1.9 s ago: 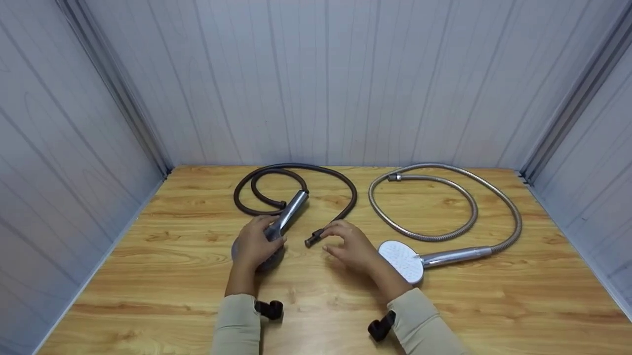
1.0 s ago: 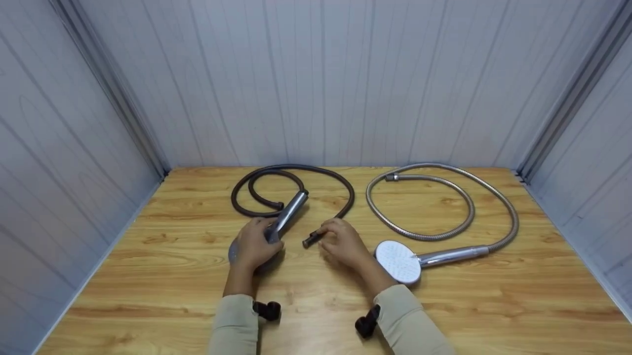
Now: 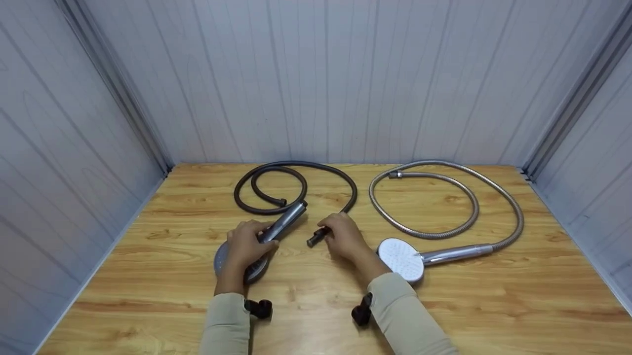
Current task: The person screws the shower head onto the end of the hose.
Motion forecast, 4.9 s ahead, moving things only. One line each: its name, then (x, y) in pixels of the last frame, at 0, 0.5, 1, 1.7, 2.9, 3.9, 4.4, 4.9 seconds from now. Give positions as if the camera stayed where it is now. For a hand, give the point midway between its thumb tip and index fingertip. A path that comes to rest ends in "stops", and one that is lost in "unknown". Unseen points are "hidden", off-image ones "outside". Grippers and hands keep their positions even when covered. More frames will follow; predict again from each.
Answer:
right hand: (319, 228) (318, 233) (316, 238) (314, 233) (318, 229) (322, 221) (323, 217) (323, 214)

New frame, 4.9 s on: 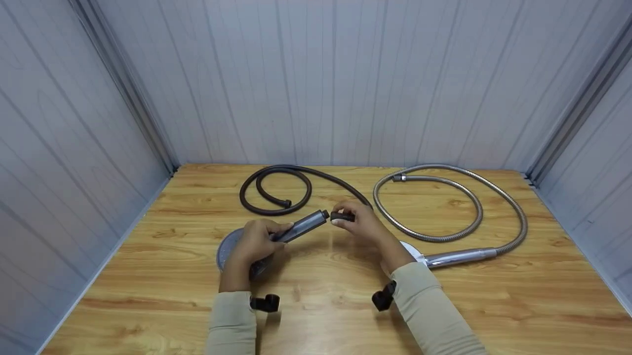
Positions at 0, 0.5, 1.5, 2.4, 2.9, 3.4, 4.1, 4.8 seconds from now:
left hand: (286, 233) (287, 233) (293, 237) (295, 237) stops

